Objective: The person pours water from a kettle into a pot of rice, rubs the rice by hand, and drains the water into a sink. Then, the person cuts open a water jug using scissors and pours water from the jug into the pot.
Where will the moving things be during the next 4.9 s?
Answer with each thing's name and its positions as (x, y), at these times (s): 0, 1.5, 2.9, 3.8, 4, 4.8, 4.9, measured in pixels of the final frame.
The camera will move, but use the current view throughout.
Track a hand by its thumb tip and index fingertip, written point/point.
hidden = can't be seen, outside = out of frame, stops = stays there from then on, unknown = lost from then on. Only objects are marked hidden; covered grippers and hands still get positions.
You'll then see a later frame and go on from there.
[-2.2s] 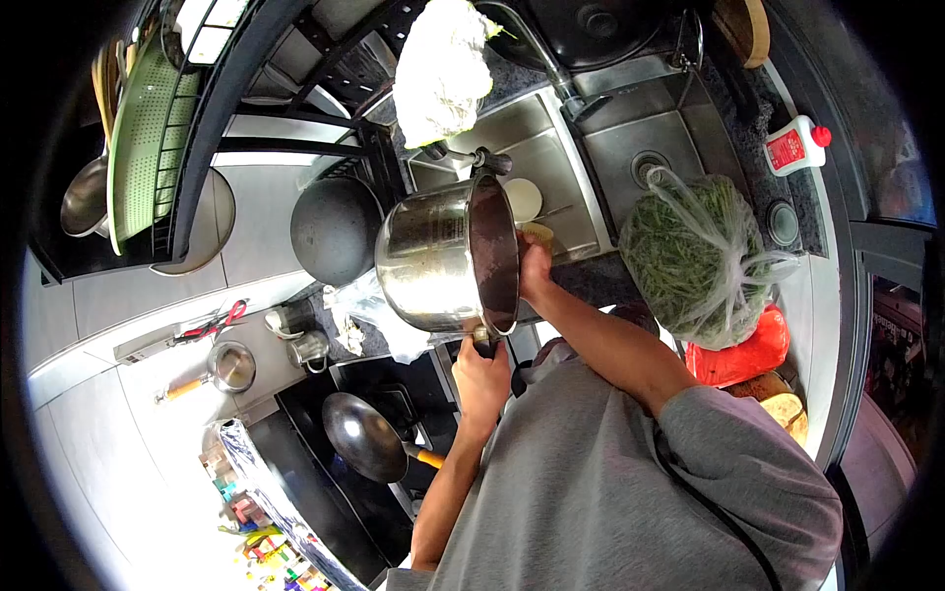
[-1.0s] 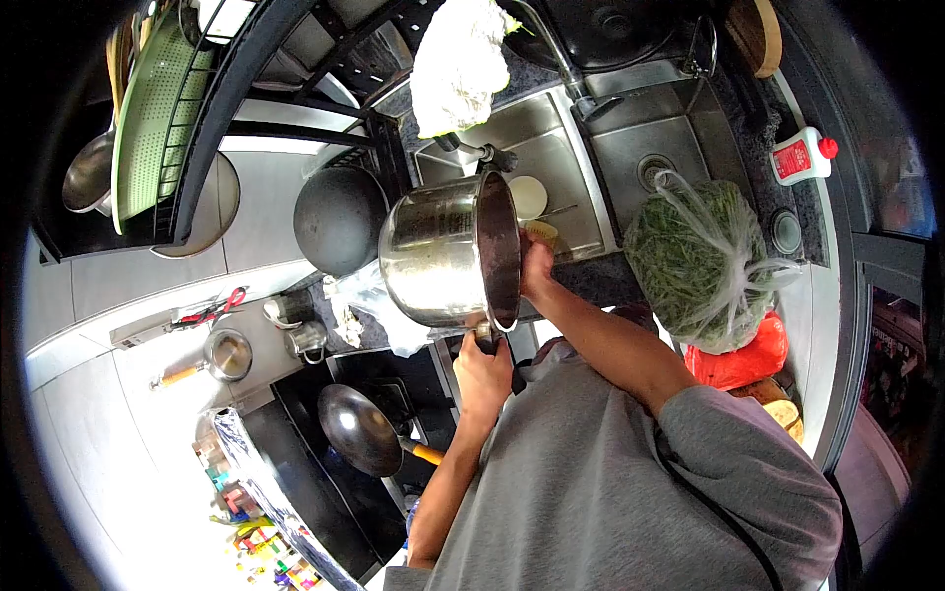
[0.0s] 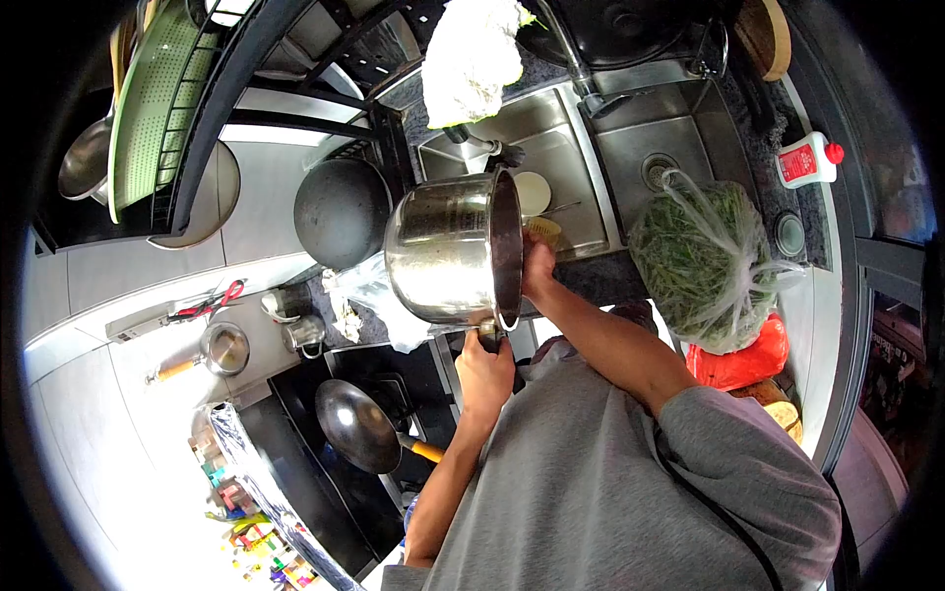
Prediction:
steel pot with black handle: (455, 248) (466, 299) (475, 306) (472, 311) (476, 310) (480, 322) (459, 351)
left hand: (505, 337)/(490, 337) (491, 377)/(489, 385) (496, 379)/(501, 380) (495, 379)/(502, 380) (496, 379)/(502, 380) (506, 403)/(499, 403) (494, 432)/(493, 436)
right hand: (528, 230)/(511, 229) (528, 162)/(535, 188) (517, 187)/(531, 196) (469, 295)/(455, 298) (466, 303)/(447, 307) (502, 234)/(486, 227) (495, 239)/(468, 234)

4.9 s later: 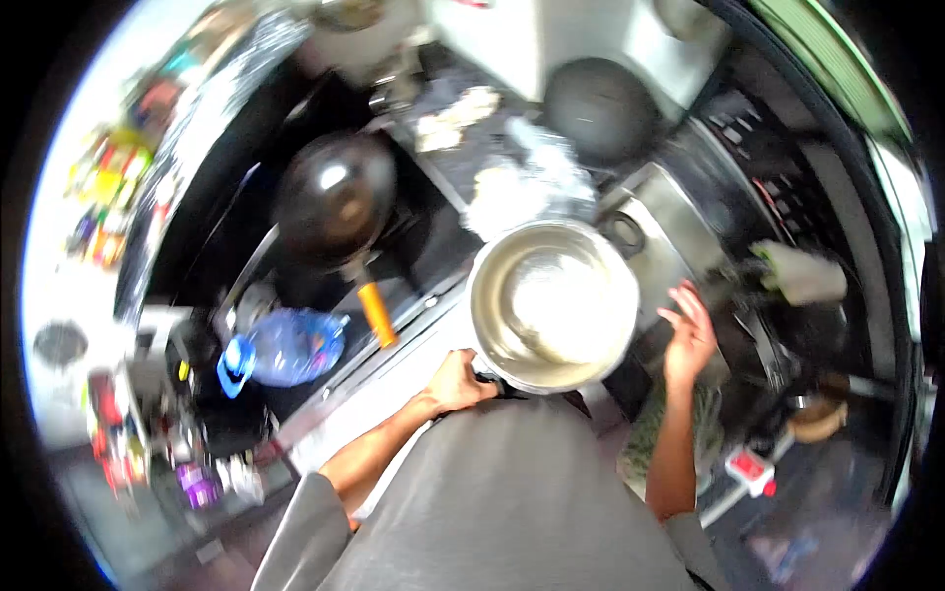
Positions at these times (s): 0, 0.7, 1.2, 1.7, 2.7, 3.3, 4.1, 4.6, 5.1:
steel pot with black handle: (552, 306) (313, 330) (303, 357) (318, 356) (359, 324) (362, 323) (359, 328) (315, 336) (298, 321)
blue plastic water jug: (289, 347) (289, 347) (289, 347) (289, 347) (289, 347) (289, 347) (268, 357) (253, 384) (268, 379)
blue plastic cap seal: (238, 356) (238, 356) (238, 356) (238, 356) (238, 356) (238, 356) (223, 371) (215, 393) (239, 388)
left hand: (490, 384)/(479, 383) (335, 430)/(338, 424) (320, 440)/(321, 438) (351, 439)/(353, 440) (393, 391)/(389, 385) (387, 388)/(381, 375) (201, 367)/(208, 381) (197, 389)/(202, 402) (216, 397)/(225, 397)
right hand: (683, 311)/(681, 288) (468, 320)/(462, 304) (386, 317)/(385, 308) (412, 279)/(414, 273) (472, 220)/(485, 201) (389, 399)/(394, 393) (384, 404)/(391, 392) (349, 402)/(350, 390) (329, 387)/(332, 378)

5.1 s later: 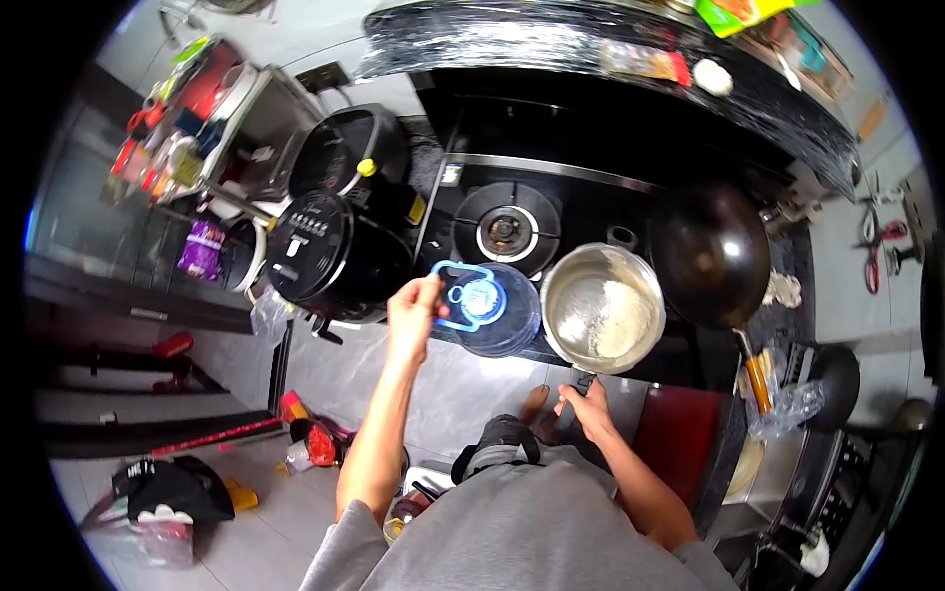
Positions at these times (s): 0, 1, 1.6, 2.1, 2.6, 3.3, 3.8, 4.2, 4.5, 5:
left hand: (433, 274)/(441, 284) (482, 322)/(471, 280) (470, 323)/(472, 284) (500, 315)/(471, 277) (498, 319)/(472, 281) (498, 322)/(474, 282) (498, 319)/(474, 280) (497, 319)/(474, 283) (497, 320)/(474, 285) (490, 330)/(474, 280)
right hand: (561, 388)/(568, 382) (475, 317)/(479, 305) (475, 314)/(477, 277) (494, 287)/(492, 278) (490, 288)/(489, 280) (501, 291)/(504, 284) (500, 291)/(504, 280) (495, 287)/(501, 276) (491, 290)/(491, 272) (494, 286)/(492, 281)

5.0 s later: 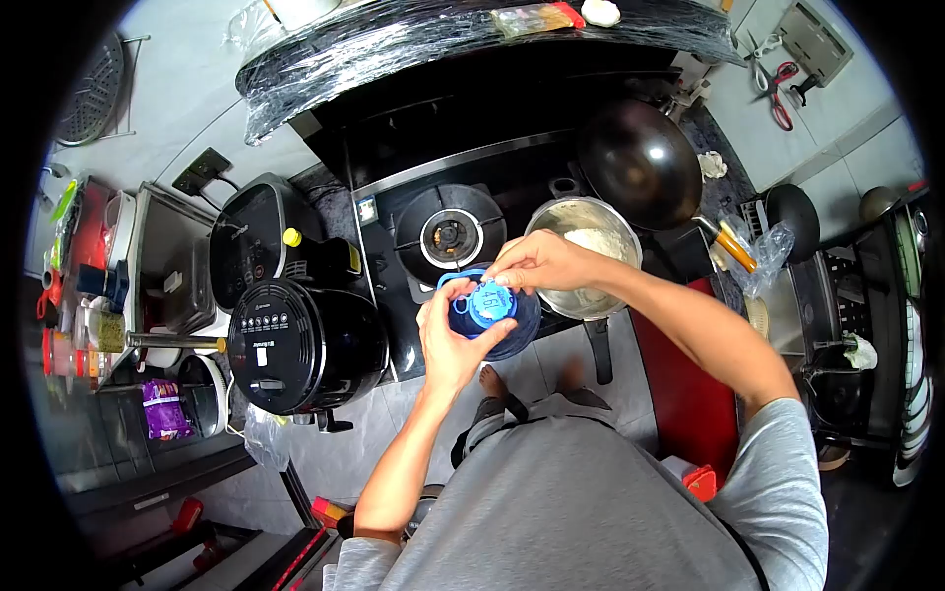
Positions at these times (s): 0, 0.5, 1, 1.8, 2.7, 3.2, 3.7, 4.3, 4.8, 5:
blue plastic cap seal: (493, 300) (491, 299) (487, 298) (482, 305) (593, 234) (537, 306) (421, 243) (488, 406) (557, 298) (528, 297)
left hand: (512, 326)/(471, 288) (507, 323)/(471, 291) (507, 323)/(465, 284) (498, 326)/(476, 290) (503, 327)/(476, 293) (506, 330)/(475, 293) (505, 324)/(465, 295) (501, 326)/(476, 290) (509, 327)/(478, 277) (509, 323)/(491, 281)
right hand: (497, 282)/(489, 280) (501, 282)/(498, 276) (487, 277)/(486, 273) (473, 323)/(477, 293) (592, 242)/(586, 244) (524, 304)/(531, 294) (414, 256)/(421, 244) (485, 414)/(489, 396) (536, 301)/(545, 300) (509, 305)/(519, 299)

